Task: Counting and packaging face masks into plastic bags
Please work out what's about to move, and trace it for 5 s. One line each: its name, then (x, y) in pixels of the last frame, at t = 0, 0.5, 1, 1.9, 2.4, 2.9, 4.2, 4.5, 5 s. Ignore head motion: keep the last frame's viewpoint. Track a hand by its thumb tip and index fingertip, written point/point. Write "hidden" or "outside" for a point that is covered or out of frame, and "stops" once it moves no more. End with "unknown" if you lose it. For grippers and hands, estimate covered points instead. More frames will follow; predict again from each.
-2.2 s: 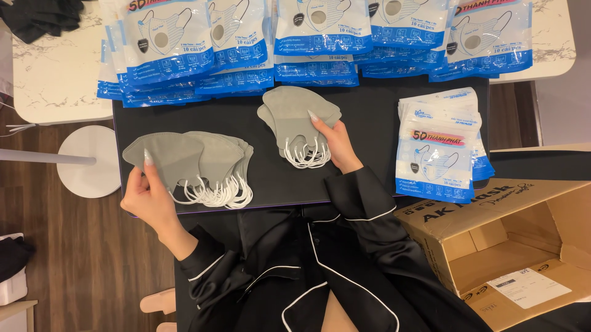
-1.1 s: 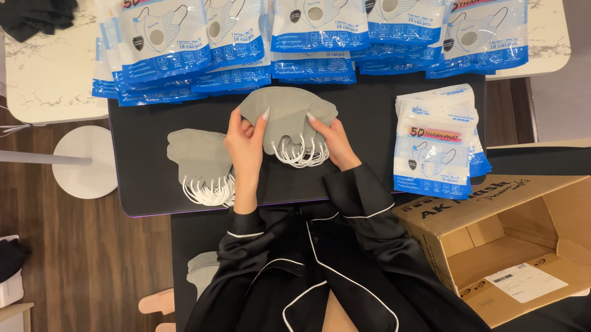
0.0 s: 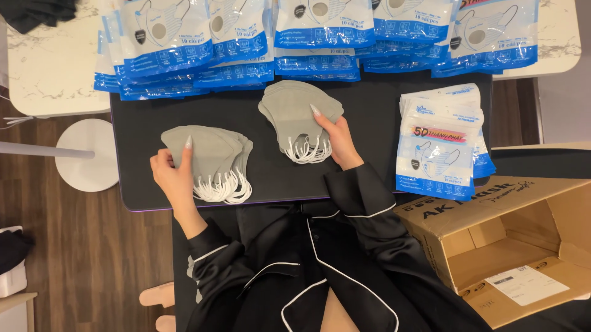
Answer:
stack of grey face masks: (298, 112) (301, 111) (301, 111) (299, 120) (306, 117) (287, 136) (335, 119) (319, 136) (385, 135)
grey face mask: (200, 149) (187, 150) (178, 136) (295, 112) (306, 112) hidden hidden hidden hidden
left hand: (192, 145)/(179, 157) (164, 148)/(170, 165) (160, 148)/(113, 140) (278, 122)/(241, 86) (289, 130)/(252, 90) (256, 123)/(262, 105) (297, 137)/(275, 107) (317, 132)/(301, 108) (348, 122)/(347, 102)
right hand: (316, 113)/(315, 106) (318, 114)/(316, 107) (318, 114)/(316, 108) (325, 113)/(321, 108) (333, 120)/(324, 110) (312, 129)/(313, 122) (340, 116)/(350, 105) (314, 140)/(327, 120) (383, 142)/(396, 133)

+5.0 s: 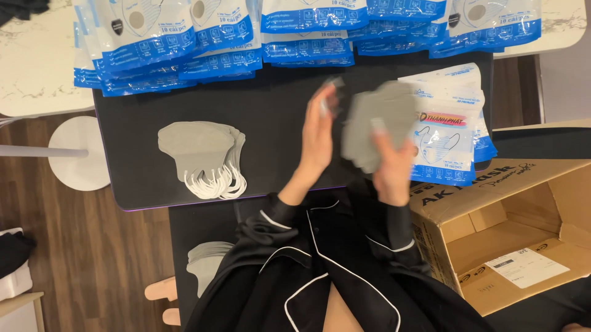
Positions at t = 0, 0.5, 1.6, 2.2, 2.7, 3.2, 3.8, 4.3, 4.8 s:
stack of grey face masks: (380, 124) (499, 145) (358, 163) (368, 180) (358, 190) (359, 157) (340, 163) hidden hidden
blue and white plastic mask bag: (441, 140) (425, 133) (322, 123) (313, 100) (311, 112) (325, 98) (322, 126) (319, 156) (329, 144)
left hand: (341, 112)/(339, 92) (405, 128)/(388, 139) (307, 144)/(309, 118) (305, 145)/(318, 126) (328, 168)/(344, 135) (341, 184)/(341, 136) (327, 168)/(318, 125) (326, 176)/(315, 123) (330, 167)/(295, 116)
right hand: (378, 132)/(392, 122) (489, 155)/(498, 141) (364, 145)/(361, 147) (369, 190)/(376, 153) (345, 181)/(364, 152) (338, 153)/(353, 133) (333, 167)/(335, 122) (324, 159)/(316, 152) (358, 183)/(360, 140)

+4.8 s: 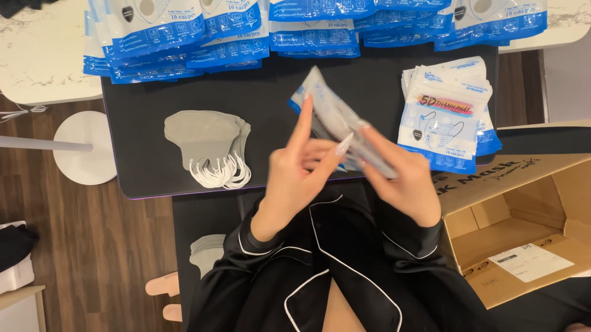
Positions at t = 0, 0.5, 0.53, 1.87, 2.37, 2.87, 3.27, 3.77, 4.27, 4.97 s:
blue and white plastic mask bag: (338, 124) (341, 147) (340, 152) (321, 127) (510, 10) (516, 4) stops
grey face mask: (202, 136) (202, 136) (202, 136) (202, 136) (202, 136) (202, 136) (202, 136) (202, 136) (202, 136) (180, 134)
left hand: (338, 151)/(304, 98) (331, 155)/(323, 152) (333, 158)/(324, 156) (259, 131)/(260, 121) (198, 294)/(202, 305) unknown
right hand: (364, 170)/(368, 125) (357, 175)/(362, 137) (350, 173)/(352, 146) (354, 167)/(354, 147) (507, 19)/(552, 5) (457, 56)/(507, 35) (367, 111)/(371, 94) (334, 84)/(327, 74) (330, 85)/(321, 76) (324, 91)/(318, 81)

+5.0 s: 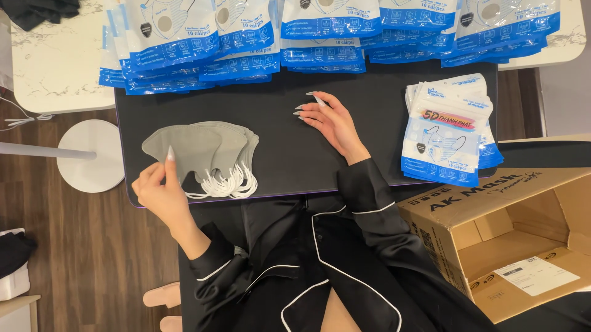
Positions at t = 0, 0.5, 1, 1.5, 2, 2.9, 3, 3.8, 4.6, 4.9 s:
grey face mask: (182, 150) (282, 103) (316, 105) (323, 98) (319, 101) (315, 106) (314, 106) (313, 107) (323, 107) hidden
grey face mask: hidden (209, 147) (209, 147) (209, 147) (209, 147) (194, 153) (192, 153) (183, 154) (269, 108) (310, 106)
left hand: (173, 156)/(174, 164) (269, 114)/(263, 112) (308, 108)/(302, 108) (282, 136)/(279, 129) (201, 149)/(177, 161) (184, 156)/(187, 172) (181, 157)/(186, 174) (173, 158)/(161, 153) (259, 126)/(216, 92) (297, 117)/(279, 85)
right hand: (322, 103)/(315, 94) (346, 93)/(322, 89) (332, 101)/(325, 100) (336, 94)/(330, 93) (334, 96)/(328, 95) (331, 101)/(324, 99) (331, 101)/(324, 99) (330, 101)/(323, 100) (330, 102)/(323, 101) (349, 93)/(326, 94)

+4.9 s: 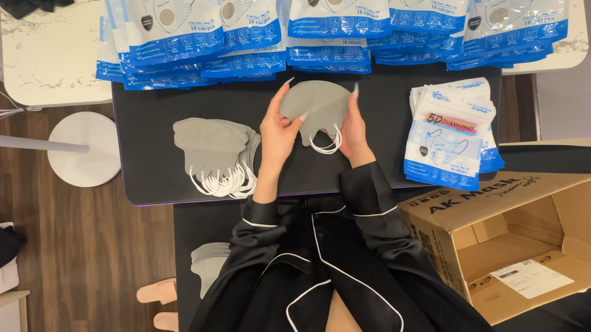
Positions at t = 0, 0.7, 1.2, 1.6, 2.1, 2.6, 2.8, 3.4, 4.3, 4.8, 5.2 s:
grey face mask: (315, 106) (315, 107) (313, 107) (313, 107) (313, 108) (312, 109) (326, 112) hidden hidden hidden hidden
grey face mask: (211, 144) (211, 144) (210, 142) (188, 141) (176, 139) (236, 121) (286, 98) (316, 105) (312, 108) stops
grey face mask: hidden hidden hidden hidden hidden hidden (211, 144) (211, 144) (202, 146) (190, 151) (188, 152)
left hand: (301, 117)/(284, 84) (232, 127)/(209, 114) (199, 145)/(185, 157) (176, 148)/(177, 160) (164, 149)/(142, 154) (233, 136)/(217, 117) (282, 120)/(266, 96) (317, 128)/(309, 105) (195, 145)/(184, 159) (177, 154)/(172, 169) (172, 151)/(173, 163)
right hand: (354, 94)/(331, 93) (330, 104)/(325, 101) (328, 103)/(323, 101) (328, 104)/(323, 102) (328, 105)/(323, 102) (327, 107)/(323, 104) (329, 107)/(324, 104) (333, 104)/(328, 100) (330, 104)/(325, 101) stops

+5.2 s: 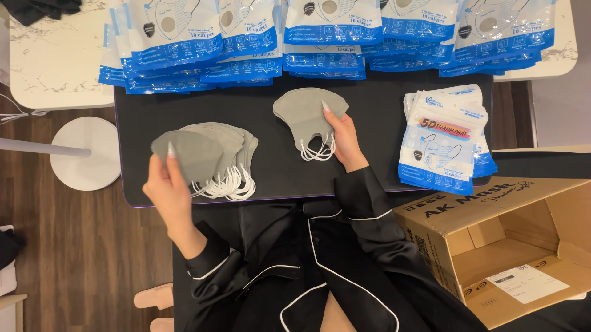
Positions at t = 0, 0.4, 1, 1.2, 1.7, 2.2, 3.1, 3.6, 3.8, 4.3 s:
grey face mask: (187, 155) (259, 126) (313, 110) (313, 110) (309, 112) (309, 112) (307, 113) (306, 114) (306, 114) (322, 118)
grey face mask: hidden hidden (207, 147) (207, 147) (207, 147) (203, 149) (188, 153) (188, 148) (184, 137) (292, 112)
left hand: (171, 154)/(172, 166) (245, 137)/(217, 115) (304, 118)/(282, 88) (304, 120)/(273, 91) (195, 141)/(169, 148) (196, 146)/(183, 161) (171, 152)/(173, 167) (177, 153)/(162, 140) (178, 152)/(140, 134) (281, 125)/(249, 96)

